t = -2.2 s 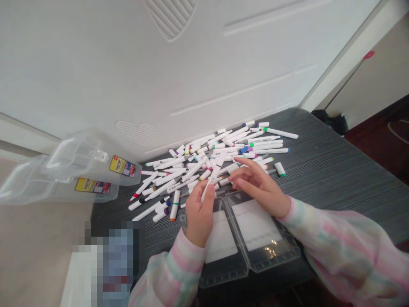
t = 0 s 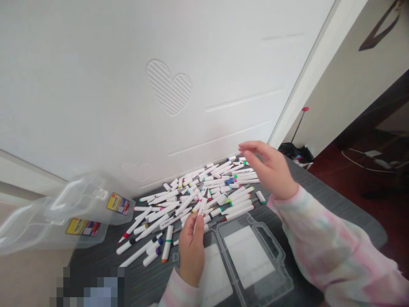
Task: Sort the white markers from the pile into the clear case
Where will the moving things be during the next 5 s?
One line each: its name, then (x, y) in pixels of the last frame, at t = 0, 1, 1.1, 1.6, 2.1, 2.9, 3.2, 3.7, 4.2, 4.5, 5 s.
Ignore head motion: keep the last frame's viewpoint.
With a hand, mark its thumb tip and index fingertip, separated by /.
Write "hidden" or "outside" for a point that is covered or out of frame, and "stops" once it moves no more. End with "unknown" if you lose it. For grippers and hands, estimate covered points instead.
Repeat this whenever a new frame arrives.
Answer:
white marker cap: hidden hidden hidden hidden hidden (225, 173) (232, 175) (222, 175) (212, 186) (211, 189) (211, 195)
right hand: (247, 155)/(240, 149) (233, 174)/(232, 178) (234, 179)/(235, 184) (239, 174)/(238, 178) (229, 174)/(228, 175) (224, 175)/(222, 175) (232, 178)/(229, 179) (220, 174)/(215, 174) (213, 181)/(213, 182) (210, 186)/(212, 186) (208, 191)/(214, 191)

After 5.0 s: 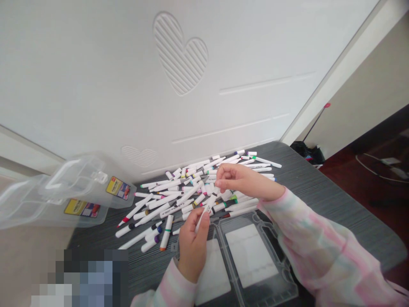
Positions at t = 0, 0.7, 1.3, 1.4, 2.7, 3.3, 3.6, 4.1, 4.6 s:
white marker with dark band: (206, 211) (207, 213) (208, 214) (209, 214) (208, 220) stops
white marker cap: (217, 189) (218, 192) (221, 193) (223, 192) (221, 205) stops
left hand: (206, 214)/(210, 213) (208, 215)/(210, 215) (208, 217)/(211, 216) (209, 217)/(211, 215) (212, 218)/(215, 220) stops
right hand: (215, 185)/(220, 185) (213, 191)/(218, 191) (214, 182)/(220, 191) (215, 177)/(218, 188) (211, 182)/(216, 191) (212, 180)/(218, 190) (211, 182)/(217, 192) (211, 183)/(215, 193) (209, 187)/(214, 197)

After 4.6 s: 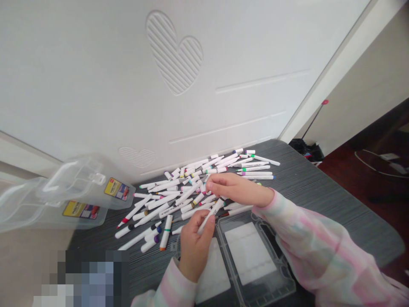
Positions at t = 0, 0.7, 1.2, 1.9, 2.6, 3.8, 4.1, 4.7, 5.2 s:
white marker with dark band: (207, 220) (210, 227) (212, 225) (212, 225) (209, 219) (202, 217) (202, 216) (207, 218) (228, 229)
white marker cap: (219, 205) (220, 210) (219, 209) (219, 209) (222, 201) (214, 192) (213, 193) (221, 196) (239, 214)
left hand: (211, 217)/(214, 218) (215, 224)/(215, 225) (216, 224)/(215, 225) (215, 224)/(215, 225) (212, 220)/(215, 225) (205, 216)/(208, 220) (204, 215)/(208, 218) (207, 219)/(211, 223) (227, 237)/(222, 234)
right hand: (206, 186)/(213, 196) (205, 185)/(206, 209) (204, 181)/(204, 203) (200, 185)/(203, 203) (211, 182)/(198, 192) (217, 192)/(216, 192) (216, 193)/(214, 192) (224, 197)/(218, 195) (218, 177)/(198, 195)

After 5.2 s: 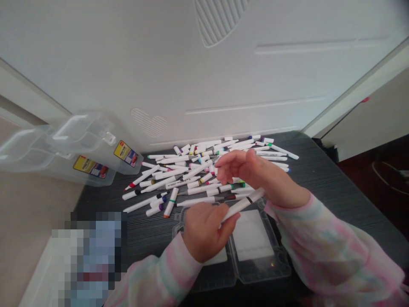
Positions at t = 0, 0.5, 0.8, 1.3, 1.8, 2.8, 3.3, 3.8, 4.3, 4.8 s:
white marker with dark band: (236, 209) (253, 218) (267, 220) (259, 177) (265, 187) (248, 248) (195, 256) (192, 256) stops
white marker cap: (256, 195) (277, 201) (292, 205) (273, 156) (277, 159) (230, 210) (194, 216) (196, 216) (190, 216) (191, 216)
left hand: (235, 216)/(229, 213) (248, 230)/(242, 219) (261, 233)/(253, 221) (256, 185)/(257, 195) (255, 185)/(270, 199) (208, 254)/(212, 242) (183, 255)/(188, 244) (182, 253)/(188, 243) (185, 253)/(189, 241) (190, 253)/(191, 241)
right hand: (247, 150)/(215, 169) (304, 139)/(234, 177) unknown

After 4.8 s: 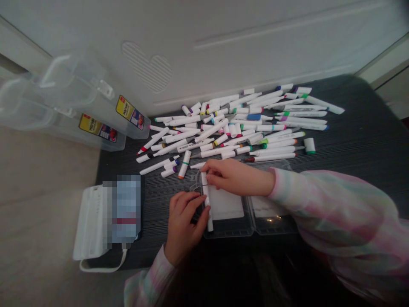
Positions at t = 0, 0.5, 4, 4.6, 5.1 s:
white marker with gray-green tip: (326, 105) (326, 105) hidden (296, 94) (303, 92)
right hand: (208, 177)/(201, 175) (207, 177)/(199, 175) (302, 102)/(293, 101) (316, 92)/(305, 91) (357, 47)/(335, 60)

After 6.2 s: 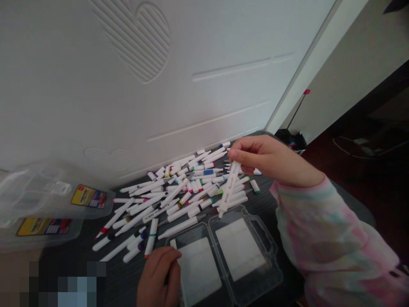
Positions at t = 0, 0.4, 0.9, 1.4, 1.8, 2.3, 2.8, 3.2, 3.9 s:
white marker with gray-green tip: (229, 187) (226, 177) (224, 167) (218, 149) (242, 101) (226, 122) (224, 126) (224, 126) (220, 128)
right hand: (228, 154)/(232, 166) (230, 147)/(235, 159) (232, 139)/(236, 151) (233, 135)/(242, 144) (256, 113)/(245, 124) (237, 140)/(232, 126) (233, 149)/(225, 133) (233, 148)/(225, 133) (232, 143)/(225, 134)

